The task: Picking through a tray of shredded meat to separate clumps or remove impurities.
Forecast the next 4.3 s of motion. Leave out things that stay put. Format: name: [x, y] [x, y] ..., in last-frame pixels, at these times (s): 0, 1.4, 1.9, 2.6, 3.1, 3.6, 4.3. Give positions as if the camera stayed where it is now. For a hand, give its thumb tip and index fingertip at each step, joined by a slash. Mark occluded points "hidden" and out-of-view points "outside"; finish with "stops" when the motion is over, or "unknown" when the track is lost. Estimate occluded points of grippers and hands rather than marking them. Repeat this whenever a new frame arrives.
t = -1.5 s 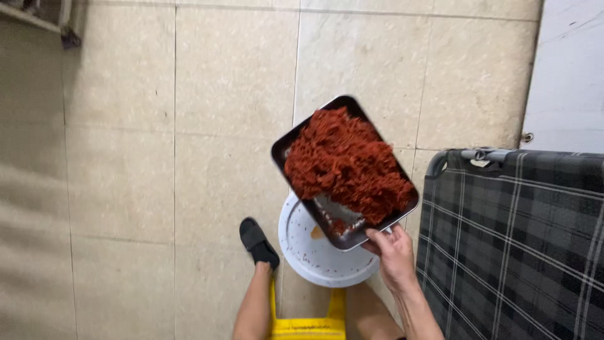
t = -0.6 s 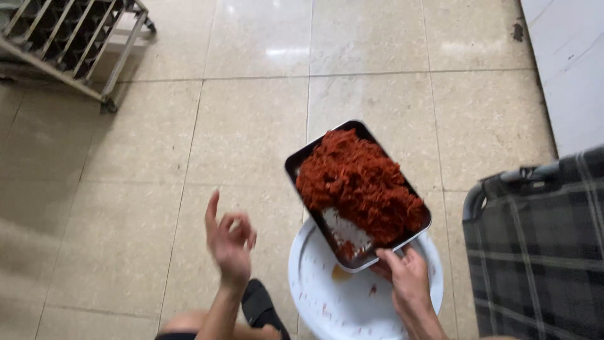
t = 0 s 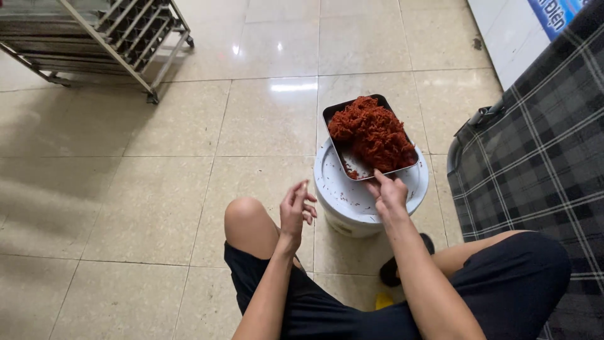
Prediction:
metal tray of red shredded meat: [370, 137] [339, 150] stops
left hand: [303, 189]/[306, 181] [417, 261]/[400, 242] [534, 304]/[511, 292] [346, 152]/[344, 143] [343, 170]/[340, 158] [330, 177]/[336, 169] [342, 185]/[343, 173]
right hand: [376, 174]/[381, 172] [437, 190]/[440, 182] [369, 130]/[365, 124] [372, 152]/[359, 145] [353, 160]/[336, 150] [357, 162]/[343, 156] [349, 168]/[344, 165]

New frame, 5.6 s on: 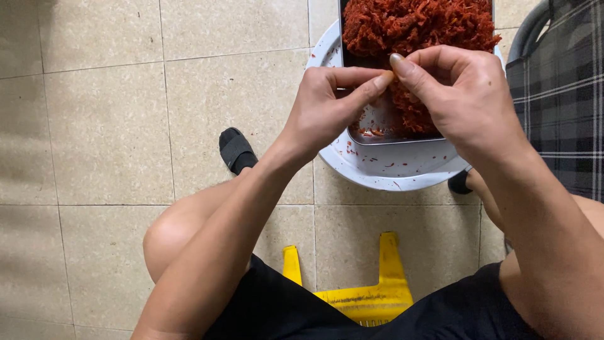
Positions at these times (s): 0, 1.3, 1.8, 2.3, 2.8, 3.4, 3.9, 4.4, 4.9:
small shred of red meat: [393, 73] [389, 70] [385, 71] [383, 71] [373, 61] [384, 87] [379, 72] [386, 65] [376, 47]
left hand: [384, 85]/[388, 74] [383, 82]/[387, 70] [378, 81]/[380, 72] [378, 79]/[383, 70] [361, 66]/[367, 62] [363, 86]/[373, 89] [364, 68]/[383, 71] [377, 74]/[384, 69] [369, 60]/[377, 53]
right hand: [397, 67]/[396, 72] [397, 65]/[391, 69] [389, 68]/[387, 74] [389, 70]/[391, 72] [408, 58]/[407, 59] [395, 86]/[388, 80] [387, 81]/[389, 77] [396, 66]/[389, 65] [393, 64]/[377, 64]

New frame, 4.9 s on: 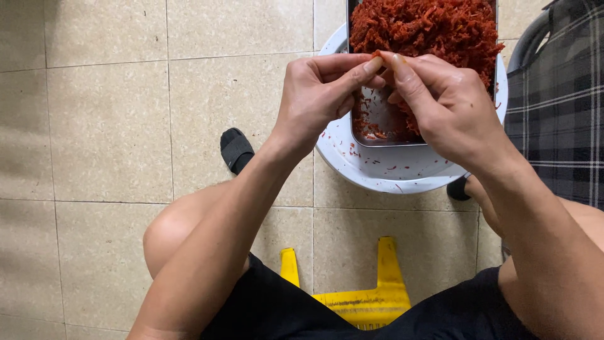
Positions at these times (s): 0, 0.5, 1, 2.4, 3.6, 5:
small shred of red meat: [379, 55] [386, 183] [378, 199] [382, 52] [382, 47] [377, 81]
left hand: [373, 67]/[380, 61] [382, 187]/[385, 184] [372, 200]/[374, 199] [373, 62]/[379, 59] [370, 58]/[376, 53] [358, 50]/[376, 75]
right hand: [395, 71]/[380, 71] [394, 180]/[393, 179] [391, 195]/[387, 200] [388, 50]/[384, 57] [398, 44]/[391, 49] [387, 83]/[389, 67]

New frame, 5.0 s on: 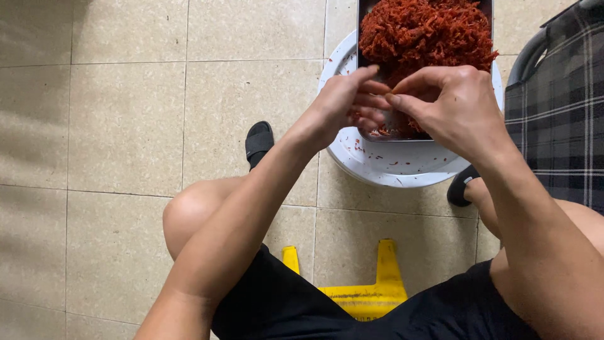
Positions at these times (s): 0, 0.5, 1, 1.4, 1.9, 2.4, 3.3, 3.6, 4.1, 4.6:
small shred of red meat: [389, 95] [390, 76] [401, 67] [397, 64] [399, 67] [391, 62] [398, 76] [384, 115] hidden hidden
left hand: [373, 68]/[387, 90] [380, 70]/[396, 78] [391, 77]/[401, 66] [387, 72]/[395, 62] [390, 75]/[399, 66] [381, 68]/[388, 61] [390, 75]/[397, 74] [375, 106]/[378, 104] [367, 121]/[371, 118] [366, 120]/[377, 120]
right hand: [398, 98]/[400, 84] [397, 88]/[401, 81] [408, 67]/[406, 75] [418, 55]/[414, 71] [404, 67]/[402, 70] [414, 64]/[409, 75] [403, 72]/[399, 80] [397, 107]/[396, 99] [400, 127]/[383, 114] [417, 120]/[436, 109]

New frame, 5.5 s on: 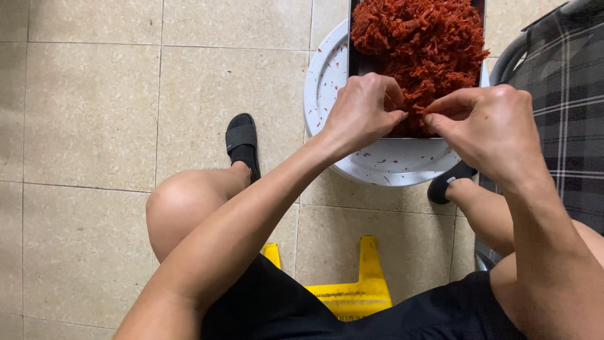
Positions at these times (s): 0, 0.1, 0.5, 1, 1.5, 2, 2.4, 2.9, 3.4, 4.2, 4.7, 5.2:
clump of red shredded meat: hidden hidden hidden [445, 84] [445, 84] [445, 84] [444, 88] [448, 85] [469, 57] [386, 75] [387, 72] [379, 86]
left hand: [400, 113]/[398, 103] [401, 112]/[400, 102] [398, 112]/[390, 114] [403, 115]/[391, 130] [395, 117]/[384, 127] [416, 108]/[410, 92] [410, 105]/[401, 83] [411, 108]/[403, 87] [392, 59]/[408, 61] [388, 32]/[407, 51] [389, 44]/[407, 56] [396, 71]/[407, 72]
right hand: [434, 115]/[438, 106] [440, 108]/[442, 99] [453, 90]/[471, 65] [464, 92]/[466, 68] [463, 94]/[476, 68] [447, 96]/[460, 70] [454, 96]/[461, 75] [458, 98]/[464, 72] [470, 71]/[472, 45] [427, 76]/[429, 34] [422, 57]/[419, 59] [427, 55]/[428, 55]

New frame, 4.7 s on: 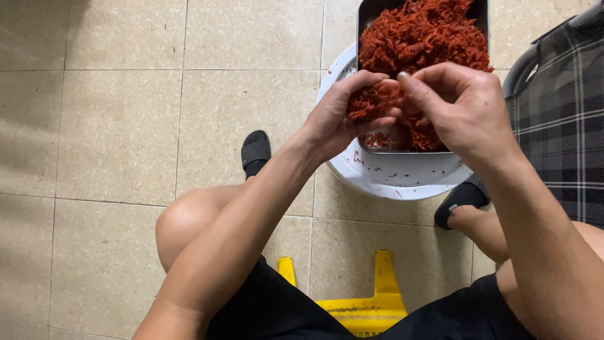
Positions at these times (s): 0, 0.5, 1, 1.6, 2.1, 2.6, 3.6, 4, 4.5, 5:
clump of red shredded meat: [372, 100] [366, 113] [369, 108] [364, 99] [360, 101] [368, 106] [364, 101] [360, 99] [361, 103] [361, 104]
left hand: [374, 75]/[392, 84] [383, 98]/[395, 98] [386, 93]/[395, 93] [385, 89]/[391, 85] [384, 89]/[385, 96] [376, 80]/[390, 86] [386, 92]/[396, 83] [385, 98]/[394, 83] [388, 109]/[394, 81] [389, 103]/[394, 97]
right hand: [403, 86]/[404, 87] [409, 84]/[412, 83] [404, 86]/[403, 89] [410, 85]/[401, 93] [402, 99]/[406, 95] [400, 100]/[398, 97] [411, 77]/[412, 86] [416, 73]/[414, 84] [404, 86]/[401, 88] [403, 83]/[397, 90]

